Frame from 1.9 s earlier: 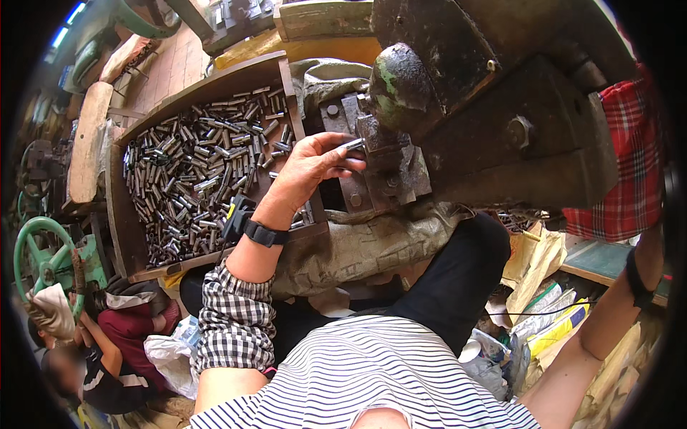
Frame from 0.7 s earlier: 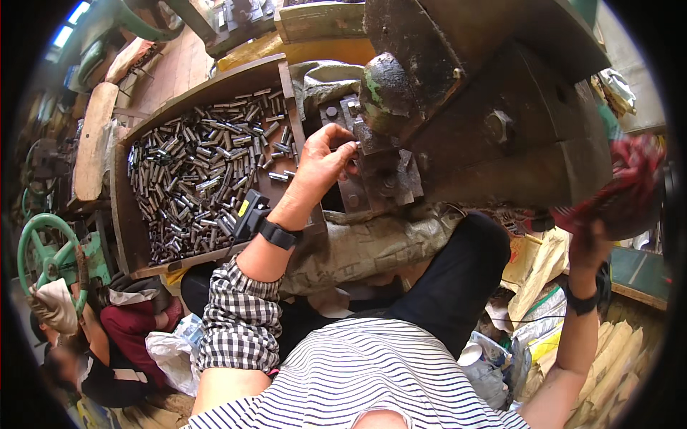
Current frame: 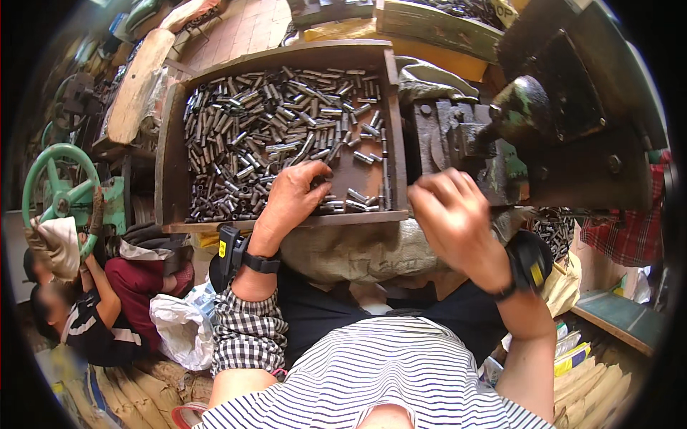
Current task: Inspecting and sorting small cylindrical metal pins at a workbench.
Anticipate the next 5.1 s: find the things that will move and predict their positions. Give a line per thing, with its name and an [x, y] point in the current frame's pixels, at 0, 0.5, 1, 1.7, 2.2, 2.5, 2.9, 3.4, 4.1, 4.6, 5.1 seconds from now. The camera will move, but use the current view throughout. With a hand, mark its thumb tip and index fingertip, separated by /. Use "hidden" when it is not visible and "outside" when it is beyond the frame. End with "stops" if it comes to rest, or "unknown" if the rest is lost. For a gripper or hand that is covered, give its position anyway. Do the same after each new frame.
small cylindrical metal pin: hidden hidden [367, 184] [362, 178] [361, 172] [362, 167] [364, 192] [312, 158] [324, 160] stops
left hand: [324, 183]/[325, 172] [312, 175]/[307, 167] [322, 169]/[313, 162] [336, 171]/[344, 167] [344, 169]/[352, 164] [346, 166]/[354, 163] [360, 194]/[363, 184] [314, 165]/[320, 155] [323, 180]/[313, 174] [344, 164]/[348, 167] [341, 168]/[346, 164]
right hand: [427, 215]/[421, 200] [367, 168]/[369, 161] [370, 189]/[376, 176] [376, 174]/[374, 174] [376, 165]/[375, 174] [378, 161]/[379, 171] [375, 180]/[380, 189] [365, 130]/[367, 124] [379, 180]/[380, 164] [374, 169]/[368, 161] [376, 161]/[376, 169]

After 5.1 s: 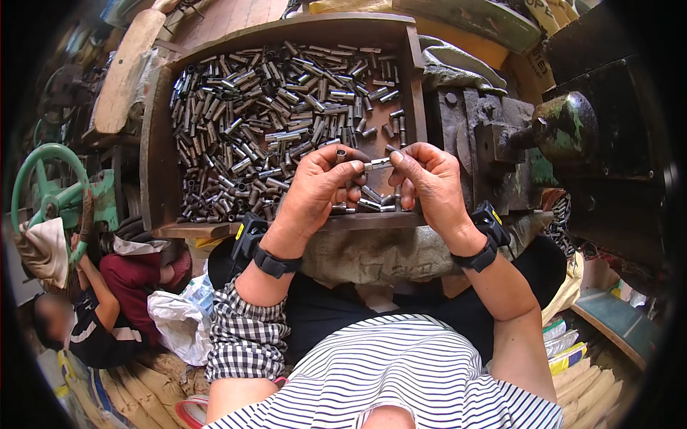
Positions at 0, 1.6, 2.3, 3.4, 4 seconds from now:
small cylindrical metal pin: [340, 157] [316, 151] hidden [357, 157] [371, 181]
small cylindrical metal pin: [378, 164] [327, 149] hidden [367, 157] [390, 183]
small cylindrical metal pin: hidden hidden [397, 167] [398, 173] [405, 191]
left hand: [355, 163]/[360, 159] [332, 158]/[336, 144] [366, 180]/[352, 172] [378, 165]/[382, 157] [401, 194]/[399, 189]
right hand: [398, 157]/[395, 166] [384, 100]/[390, 100] [404, 174]/[409, 158] [420, 167]/[413, 167] [425, 181]/[423, 181]

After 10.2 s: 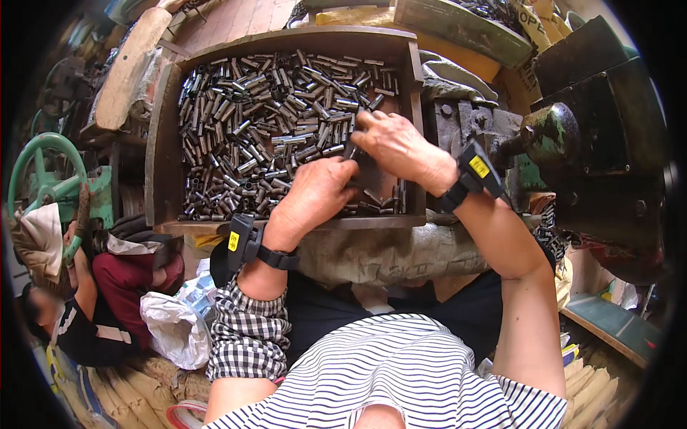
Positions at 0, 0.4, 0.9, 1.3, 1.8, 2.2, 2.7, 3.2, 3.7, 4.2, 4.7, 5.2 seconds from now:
small cylindrical metal pin: hidden hidden hidden [393, 189] [394, 174] [388, 170] [387, 170] [386, 176] [382, 176] [377, 182] [375, 178] [372, 172]
left hand: [352, 189]/[351, 175] [341, 193]/[340, 177] [351, 200]/[349, 189] [349, 184]/[347, 178] [371, 171]/[373, 167] [370, 167]/[374, 163] [369, 163]/[375, 164] [373, 167]/[376, 175] [373, 174]/[369, 173] [372, 185]/[374, 177] [362, 176]/[368, 178] [357, 170]/[365, 166]
right hand: [371, 145]/[369, 141] [377, 148]/[375, 139] [399, 185]/[399, 167] [395, 189]/[399, 173] [406, 168]/[403, 164] [408, 163]/[406, 162] [408, 164]/[406, 163] [402, 172]/[403, 169] [399, 171]/[395, 170] [388, 174]/[388, 178] [386, 180]/[388, 182] [387, 169]/[389, 168]

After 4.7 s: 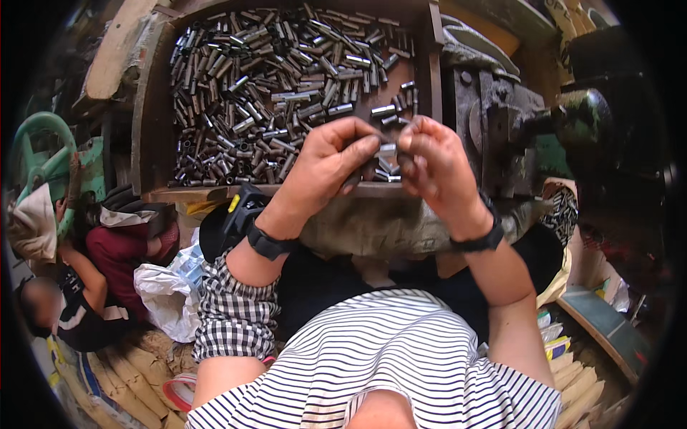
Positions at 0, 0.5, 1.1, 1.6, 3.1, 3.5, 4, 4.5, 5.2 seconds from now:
small cylindrical metal pin: [388, 143] [384, 136] [357, 113] [366, 126] [350, 143] [346, 125] [345, 124] [343, 125] [335, 122]
small cylindrical metal pin: hidden hidden hidden hidden [401, 148] [385, 142] [382, 140] [381, 141] [391, 157]
left hand: [374, 140]/[380, 143] [368, 133]/[376, 129] [342, 113]/[351, 109] [354, 125]/[361, 122] [356, 144]/[355, 135] [358, 135]/[369, 132] [359, 128]/[365, 128] [362, 125]/[366, 129] [389, 161]/[389, 144]
right hand: [400, 146]/[402, 148] [402, 134]/[404, 133] [410, 92]/[417, 84] [380, 122]/[379, 123] [409, 141]/[410, 135] [402, 142]/[402, 137] [400, 143]/[401, 136] [400, 145]/[401, 137] [404, 150]/[402, 141]

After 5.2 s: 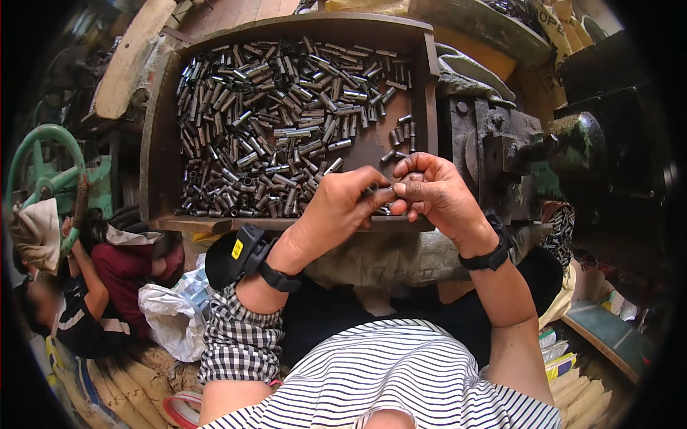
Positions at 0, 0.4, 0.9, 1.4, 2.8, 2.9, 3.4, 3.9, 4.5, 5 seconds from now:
small cylindrical metal pin: [333, 157] [329, 156] [335, 172] hidden [364, 164] [365, 165] [378, 173] [406, 159] [440, 143] [452, 135]
small cylindrical metal pin: [389, 191] [343, 153] [341, 169] hidden [375, 161] [375, 162] [392, 170] [418, 159] [450, 145] [459, 137]
small cylindrical metal pin: hidden hidden hidden hidden [404, 175] [404, 176] [414, 185] [409, 183] [471, 157] [480, 151]
left hand: [386, 195]/[386, 178] [342, 163]/[346, 146] [342, 176]/[338, 168] [349, 196]/[345, 184] [386, 167]/[386, 167] [387, 167]/[386, 168] [401, 182]/[400, 175] [382, 172]/[383, 166] [463, 158]/[457, 152] [470, 147]/[464, 147]
right hand: [400, 184]/[399, 174] [383, 120]/[387, 116] [363, 98]/[359, 92] [382, 138]/[388, 125] [426, 172]/[423, 171] [426, 174]/[425, 173] [429, 181]/[428, 180] [440, 207]/[447, 192] [639, 269]/[648, 263] unknown

